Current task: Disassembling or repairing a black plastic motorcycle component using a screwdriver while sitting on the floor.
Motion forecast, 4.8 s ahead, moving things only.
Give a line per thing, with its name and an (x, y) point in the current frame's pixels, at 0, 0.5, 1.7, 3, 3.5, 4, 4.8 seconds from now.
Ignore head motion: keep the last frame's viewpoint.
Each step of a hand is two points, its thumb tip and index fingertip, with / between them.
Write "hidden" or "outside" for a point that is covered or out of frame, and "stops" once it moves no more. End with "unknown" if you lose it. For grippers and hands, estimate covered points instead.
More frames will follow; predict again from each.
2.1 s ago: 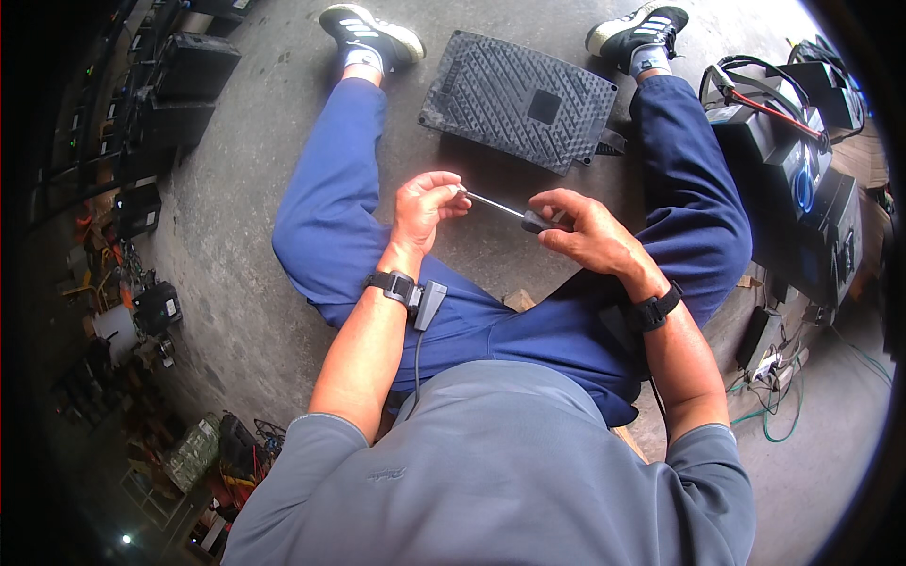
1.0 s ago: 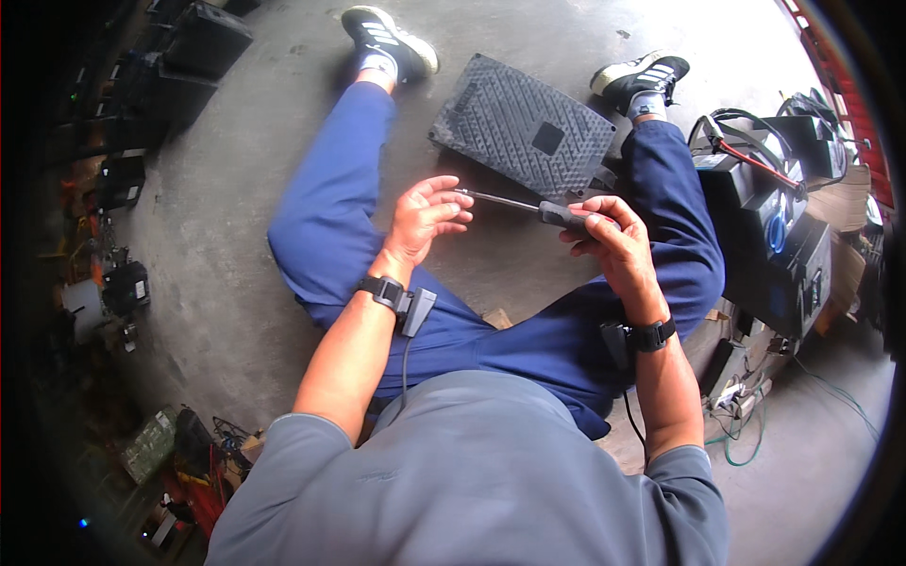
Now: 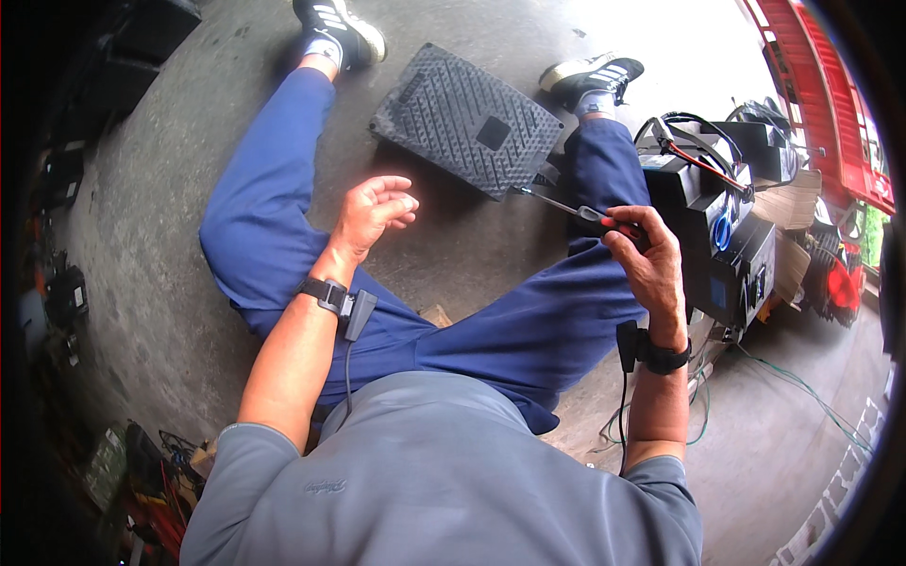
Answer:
black and red screwdriver: (586, 214) (569, 200) (546, 188) stops
right hand: (608, 237)/(612, 215) (580, 220)/(590, 196) (565, 201)/(574, 169) (571, 201)/(578, 158) (567, 201)/(584, 160) (565, 200)/(586, 159) (570, 209)/(570, 161)

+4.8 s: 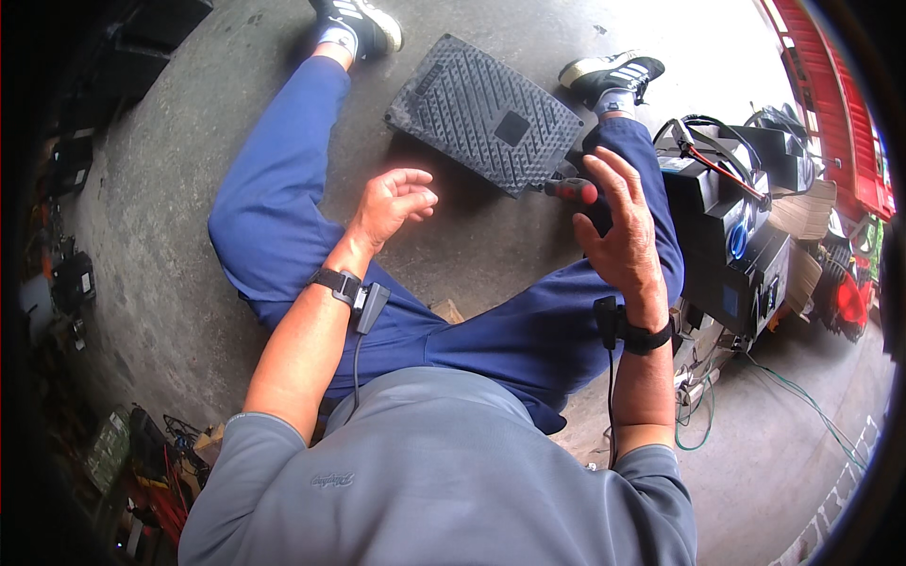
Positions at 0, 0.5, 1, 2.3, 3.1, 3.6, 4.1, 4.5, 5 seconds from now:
right hand: (589, 210)/(592, 161) (583, 212)/(591, 160) (577, 206)/(592, 161) (572, 212)/(588, 174) (579, 217)/(577, 170) (574, 218)/(574, 175) (578, 212)/(576, 178) (580, 216)/(576, 184) (563, 211)/(574, 189)

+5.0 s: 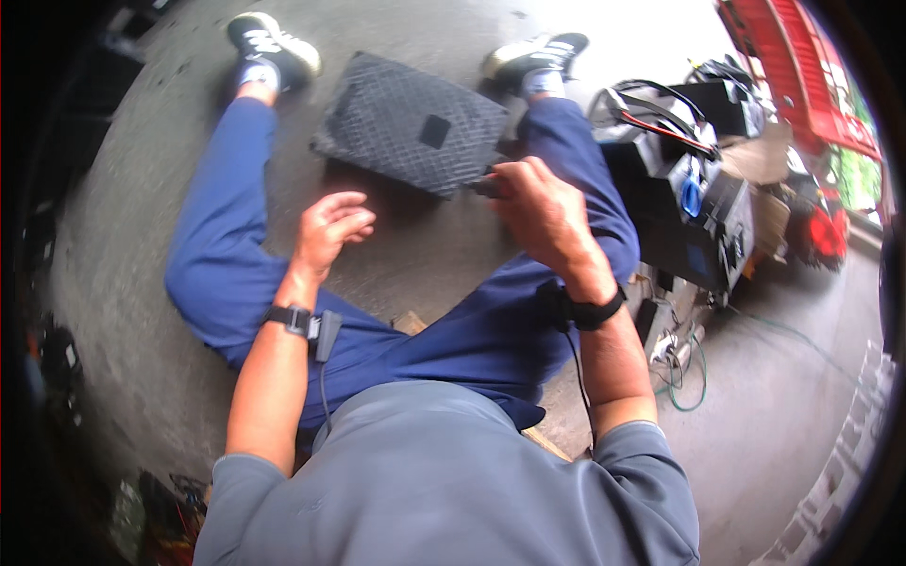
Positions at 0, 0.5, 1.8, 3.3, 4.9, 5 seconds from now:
black and red screwdriver: (486, 187) (491, 188) (759, 305) (624, 155) (407, 276) (408, 276)
left hand: (363, 213)/(363, 197) (357, 213)/(358, 197) (348, 213)/(348, 200) (365, 220)/(360, 202) (391, 226)/(392, 216) (395, 227)/(396, 217)
right hand: (499, 204)/(504, 180) (491, 204)/(507, 184) (772, 329)/(771, 331) (677, 179)/(678, 162) (415, 227)/(415, 218) (408, 233)/(405, 223)

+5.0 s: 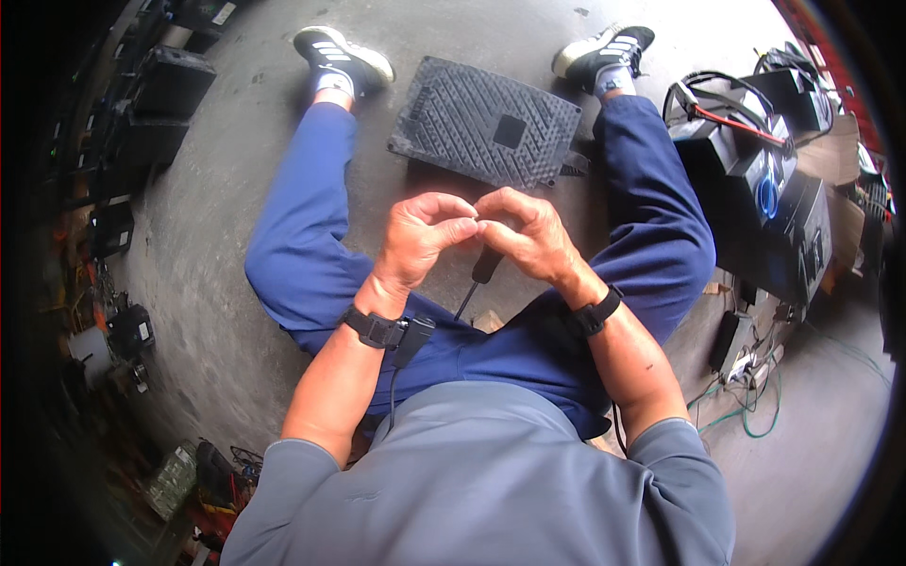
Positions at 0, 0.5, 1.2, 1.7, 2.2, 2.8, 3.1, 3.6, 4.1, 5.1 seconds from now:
black and red screwdriver: (483, 270) (496, 274) (500, 274) (497, 254) (519, 259) (521, 270) (522, 272) (523, 271) (526, 273) (532, 284)
left hand: (471, 222)/(473, 212) (479, 234)/(480, 223) (477, 232)/(481, 222) (466, 219)/(475, 210) (466, 218)/(475, 211) (471, 228)/(475, 218) (469, 226)/(473, 216) (474, 236)/(478, 224) (472, 241)/(478, 228) (460, 251)/(469, 239)
right hand: (483, 228)/(481, 218) (494, 236)/(492, 229) (496, 232)/(493, 226) (495, 218)/(499, 214) (495, 227)/(488, 222) (493, 229)/(487, 228) (494, 228)/(489, 230) (497, 232)/(493, 233) (500, 236)/(495, 236) (492, 244)/(494, 240)

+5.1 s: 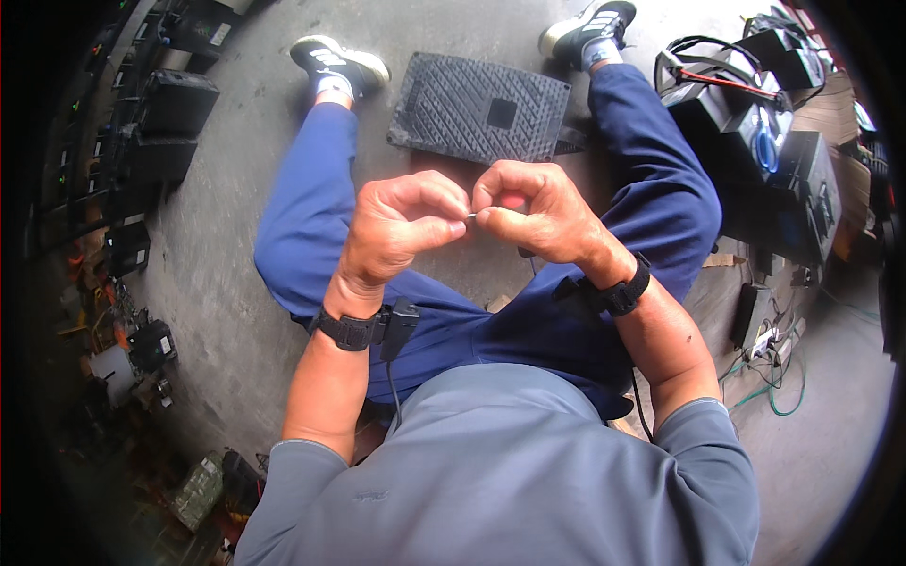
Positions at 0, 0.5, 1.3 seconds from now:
black and red screwdriver: (527, 253) (558, 327) (674, 242)
small metal screw: (471, 215) (450, 270) (169, 128)
left hand: (453, 227)/(459, 214) (436, 289)/(437, 270) (167, 225)/(143, 134)
right hand: (483, 217)/(484, 213) (474, 266)/(457, 254) (173, 64)/(219, 92)

